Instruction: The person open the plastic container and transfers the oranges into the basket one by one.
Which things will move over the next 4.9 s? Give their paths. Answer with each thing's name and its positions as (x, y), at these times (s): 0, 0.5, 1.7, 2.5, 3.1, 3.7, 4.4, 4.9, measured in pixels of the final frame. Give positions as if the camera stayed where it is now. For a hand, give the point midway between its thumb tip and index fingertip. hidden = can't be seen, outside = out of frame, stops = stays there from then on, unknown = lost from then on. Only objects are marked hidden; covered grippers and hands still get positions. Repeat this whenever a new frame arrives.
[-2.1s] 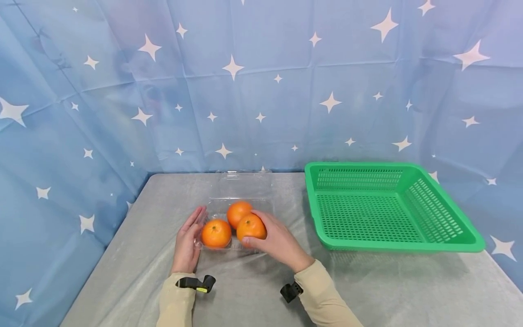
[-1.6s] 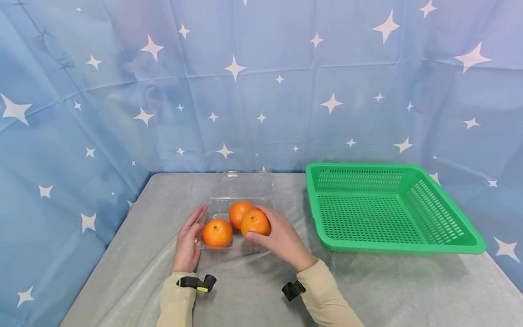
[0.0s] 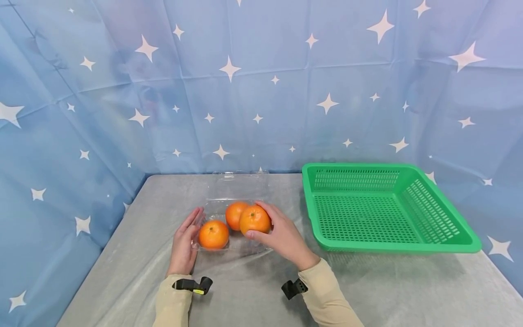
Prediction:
orange: (255, 222) (256, 221) (261, 217) (268, 214) (273, 210) (281, 205) (293, 201) (300, 198)
right hand: (256, 218) (258, 218) (263, 212) (269, 211) (275, 208) (284, 203) (297, 197) (305, 194)

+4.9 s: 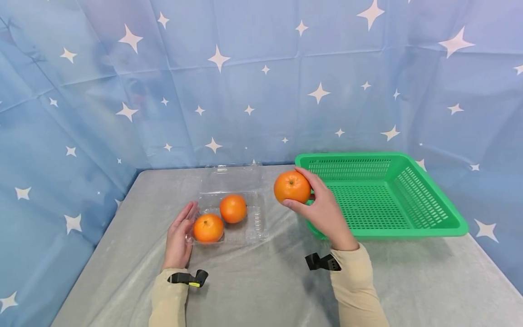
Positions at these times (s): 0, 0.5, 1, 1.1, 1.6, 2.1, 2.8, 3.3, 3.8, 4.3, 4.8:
orange: (292, 189) (303, 187) (306, 184) (307, 185) (314, 182) (310, 183) (289, 189) (286, 190) (279, 195) (275, 198) (287, 191)
right hand: (297, 185) (307, 184) (313, 180) (314, 180) (318, 177) (315, 180) (293, 186) (289, 187) (280, 193) (277, 200) (288, 195)

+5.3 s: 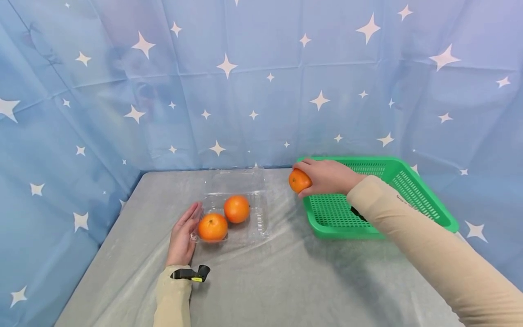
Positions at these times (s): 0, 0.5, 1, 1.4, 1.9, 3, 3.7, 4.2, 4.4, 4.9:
orange: (301, 181) (308, 174) (319, 172) (334, 166) (345, 167) (365, 173) (360, 178) (356, 182) stops
right hand: (303, 185) (310, 177) (321, 172) (334, 165) (346, 165) (368, 167) (362, 174) (358, 178) (359, 179) (362, 180)

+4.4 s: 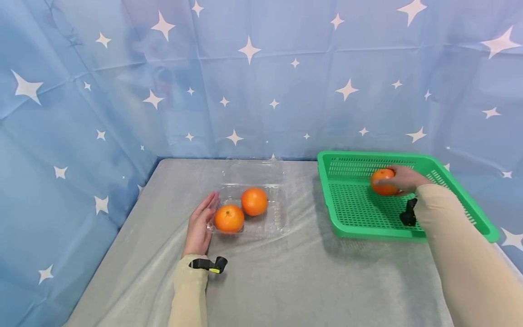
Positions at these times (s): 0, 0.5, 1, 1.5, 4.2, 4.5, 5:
orange: (385, 182) (387, 183) (386, 181) (392, 183) (411, 186) stops
right hand: (386, 177) (389, 178) (388, 177) (395, 182) (418, 163) (404, 156) (380, 144)

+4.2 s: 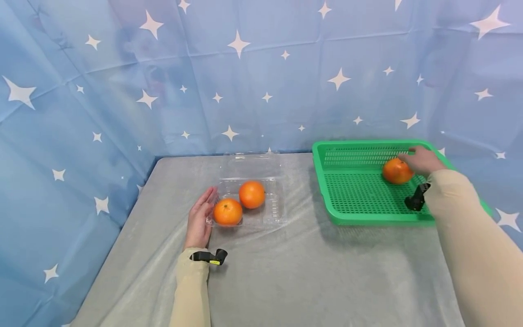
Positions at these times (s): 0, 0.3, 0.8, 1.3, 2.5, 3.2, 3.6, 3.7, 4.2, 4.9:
right hand: (410, 150) (397, 143) (371, 133) (356, 137) (319, 149) (302, 160) (292, 168) (291, 168) (285, 173) (276, 177)

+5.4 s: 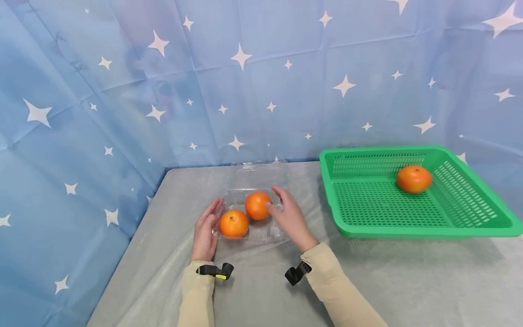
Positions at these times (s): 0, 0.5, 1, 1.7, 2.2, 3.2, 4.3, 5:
right hand: (276, 195) (272, 199) (268, 204) stops

